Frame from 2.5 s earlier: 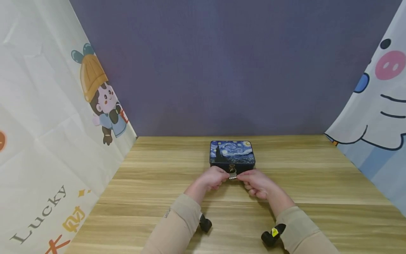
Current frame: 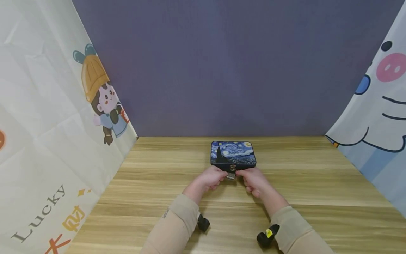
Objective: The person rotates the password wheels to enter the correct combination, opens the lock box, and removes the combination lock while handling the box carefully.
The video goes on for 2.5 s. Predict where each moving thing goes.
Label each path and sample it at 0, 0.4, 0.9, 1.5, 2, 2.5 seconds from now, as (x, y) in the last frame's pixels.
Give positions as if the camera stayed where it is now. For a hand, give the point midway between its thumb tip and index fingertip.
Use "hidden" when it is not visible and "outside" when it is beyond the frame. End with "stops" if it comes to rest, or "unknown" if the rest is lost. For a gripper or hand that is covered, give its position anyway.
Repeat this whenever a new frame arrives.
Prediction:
small metal combination padlock: (231, 176) (231, 176) (233, 177) (237, 183) (235, 196) hidden
left hand: (226, 178) (227, 176) (230, 179) (233, 187) (230, 199) unknown
right hand: (239, 175) (240, 175) (242, 176) (244, 182) (245, 194) unknown

